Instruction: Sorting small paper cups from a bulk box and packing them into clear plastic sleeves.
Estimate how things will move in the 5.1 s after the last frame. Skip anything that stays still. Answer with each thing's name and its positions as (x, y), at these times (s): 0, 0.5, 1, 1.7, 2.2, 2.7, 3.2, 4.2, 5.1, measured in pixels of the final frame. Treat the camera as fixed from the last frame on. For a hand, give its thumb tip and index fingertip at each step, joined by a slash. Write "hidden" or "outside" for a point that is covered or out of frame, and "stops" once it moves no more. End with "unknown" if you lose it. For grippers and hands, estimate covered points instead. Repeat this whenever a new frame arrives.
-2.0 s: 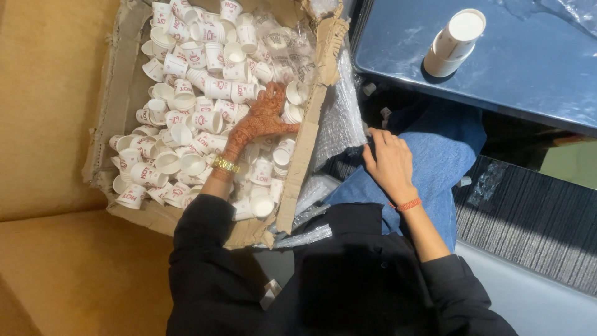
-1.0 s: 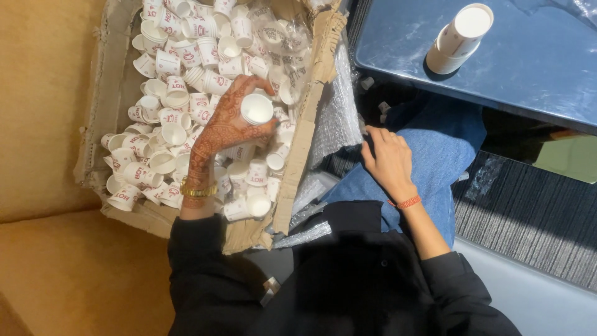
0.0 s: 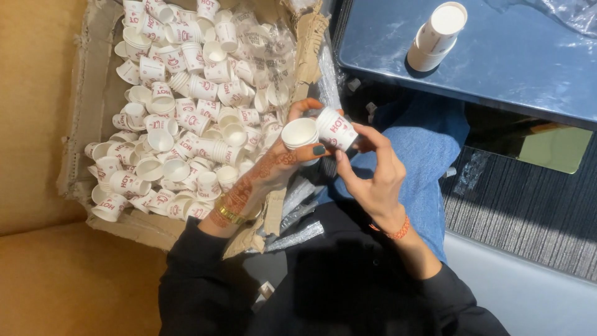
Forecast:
bunch of nested white paper cups: (312, 131) (317, 129) (315, 126) (312, 130) (319, 134) (321, 143) (326, 136) (319, 139) (320, 143)
white paper cup with red print: (340, 133) (348, 135) (470, 60) (435, 30) (435, 30) (435, 30) (435, 30) (435, 30) hidden
white paper cup with red print: hidden hidden (338, 125) (333, 129) (338, 135) (340, 143) (344, 136) (411, 112) (416, 25)
left hand: (321, 152)/(322, 101) (326, 146)/(329, 127) (322, 142)/(324, 123) (326, 148)/(325, 122) (331, 152)/(332, 129) (336, 161)/(337, 141) (341, 159)/(339, 135) (333, 159)/(336, 141) (335, 162)/(330, 141)
right hand: (337, 153)/(358, 125) (347, 154)/(370, 134) (462, 87)/(511, 49) (472, 93)/(489, 82) (454, 139)/(450, 139) (447, 164)/(441, 168) (453, 142)/(462, 136) (408, 128)/(437, 102) (395, 84)/(422, 59)

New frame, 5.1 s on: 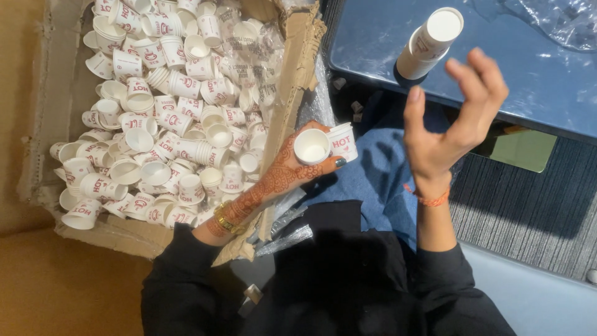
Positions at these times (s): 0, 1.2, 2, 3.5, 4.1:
white paper cup with red print: (343, 146) (440, 29) (442, 31) (442, 31) hidden
white paper cup with red print: hidden hidden hidden (485, 101) (466, 22)
left hand: (339, 166)/(333, 144) (337, 166)/(329, 152) (342, 178)/(329, 126) (343, 179)/(333, 135) (343, 180)/(334, 135)
right hand: (412, 90)/(445, 67) (432, 49)/(470, 3) (320, 171)/(332, 133) (532, 117)/(528, 82) (432, 36)/outside

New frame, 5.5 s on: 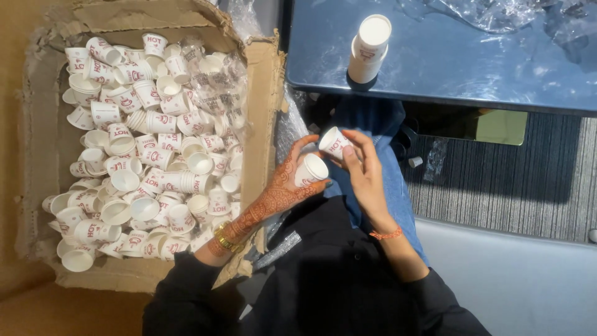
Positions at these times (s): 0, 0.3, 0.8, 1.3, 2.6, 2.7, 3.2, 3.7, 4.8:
bunch of nested white paper cups: (312, 170) (311, 170) (316, 168) (316, 164) (312, 171) (312, 171) (318, 177) (322, 177) (376, 33)
white paper cup with red print: (336, 144) (338, 155) (346, 169) (342, 175) (364, 39) (362, 41) (362, 41) (362, 41) hidden
white paper cup with red print: hidden hidden hidden hidden hidden hidden (325, 176) (354, 171) (372, 153)
left hand: (329, 185)/(316, 136) (328, 182)/(316, 137) (330, 185)/(323, 142) (330, 175)/(325, 143) (332, 185)/(321, 152) (331, 183)/(319, 150) (328, 191)/(319, 158) (333, 192)/(326, 162) (391, 58)/(370, 16)
right hand: (346, 149)/(342, 134) (340, 168)/(340, 149) (341, 187)/(345, 163) (337, 196)/(344, 173) (362, 52)/(386, 25) (362, 59)/(385, 28) (312, 183)/(310, 154) (353, 181)/(355, 153) (369, 161)/(372, 141)

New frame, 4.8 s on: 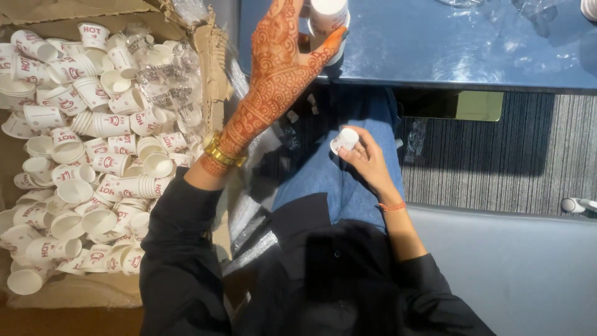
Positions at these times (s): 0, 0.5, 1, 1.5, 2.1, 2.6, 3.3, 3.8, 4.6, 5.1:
white paper cup with red print: (345, 142) (397, 75) (332, 6) outside outside hidden hidden hidden hidden hidden
stack of nested white paper cups: hidden hidden hidden (159, 165) (154, 156) (130, 157) (328, 191) (331, 174) (341, 162) (332, 166)
white paper cup with red print: hidden hidden hidden hidden hidden hidden (346, 181) (418, 110) (336, 17) hidden
white paper cup with red print: hidden hidden hidden hidden hidden hidden hidden (340, 165) (349, 155) (345, 141)
left hand: (349, 40)/outside (267, 191)/(241, 140) (193, 191)/(173, 174) (167, 164)/(139, 137) (151, 157)/(150, 137) (128, 167)/(118, 145) (324, 187)/(324, 175) (331, 181)/(325, 164) (339, 169)/(333, 153) (331, 170)/(326, 156)
right hand: (341, 152)/(344, 129) (381, 98)/(426, 52) (319, 41)/outside (336, 102)/(357, 82) (349, 129)/(356, 118) (354, 130)/(362, 120) (340, 190)/(344, 153) (423, 117)/(432, 81) (343, 101)/(368, 76) (346, 139)/(350, 124)

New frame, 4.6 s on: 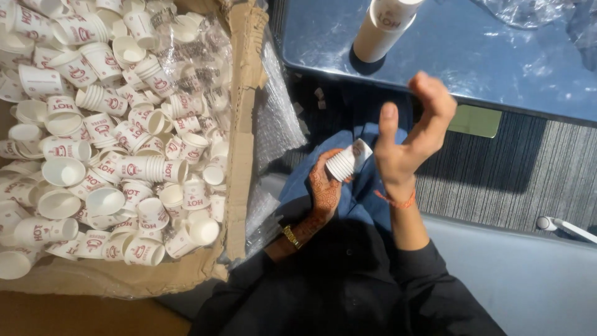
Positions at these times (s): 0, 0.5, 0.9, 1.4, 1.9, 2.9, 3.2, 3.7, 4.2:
stack of nested white paper cups: (348, 161) (340, 163) (341, 160) (341, 161) (343, 163) (336, 135) (391, 124) (552, 59) (556, 61)
white paper cup with red print: (357, 154) (366, 140) (458, 49) hidden hidden hidden hidden hidden hidden
white paper cup with red print: hidden (348, 157) (350, 155) (347, 155) (355, 155) outside stops
left hand: (345, 167)/(341, 150) (340, 168)/(336, 152) (340, 167)/(336, 154) (340, 168)/(336, 153) (342, 168)/(340, 155) (330, 158)/(324, 123) (375, 156)/(364, 122) (377, 158)/(364, 130) (372, 152)/(361, 131)
right hand: (384, 100)/(419, 78) (368, 138)/(373, 124) (439, 67)/(500, 43) (393, 86)/(427, 70) (353, 147)/(352, 135) (358, 128)/(391, 92) (397, 130)/(409, 99) (523, 68)/(581, 58) (533, 63)/(584, 56)

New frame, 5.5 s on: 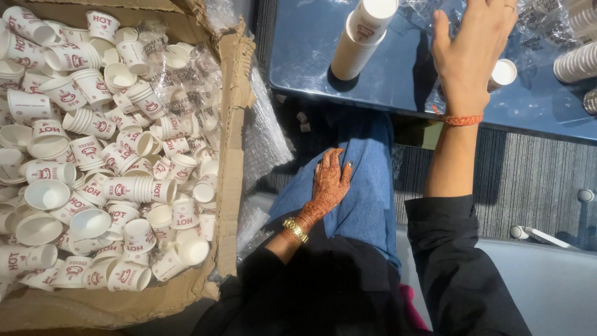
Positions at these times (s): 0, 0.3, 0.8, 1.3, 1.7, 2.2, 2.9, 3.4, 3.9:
clear plastic sleeve: hidden (495, 20) (400, 157) (404, 181) (401, 138) (390, 132) (367, 137) (371, 143) (366, 142)
left hand: (351, 163)/(341, 148) (347, 162)/(339, 148) (327, 154)/(333, 136) (346, 156)/(335, 136) (337, 149)/(337, 134) (341, 152)/(341, 124) (338, 159)/(332, 147) (341, 179)/(360, 169) (341, 170)/(344, 164)
right hand: (443, 18)/outside (474, 6)/outside (411, 162)/(422, 137) (396, 162)/(395, 141) (413, 147)/(400, 132) (385, 157)/(373, 140) (429, 155)/(439, 151) (400, 151)/(404, 145) (423, 149)/(429, 143)

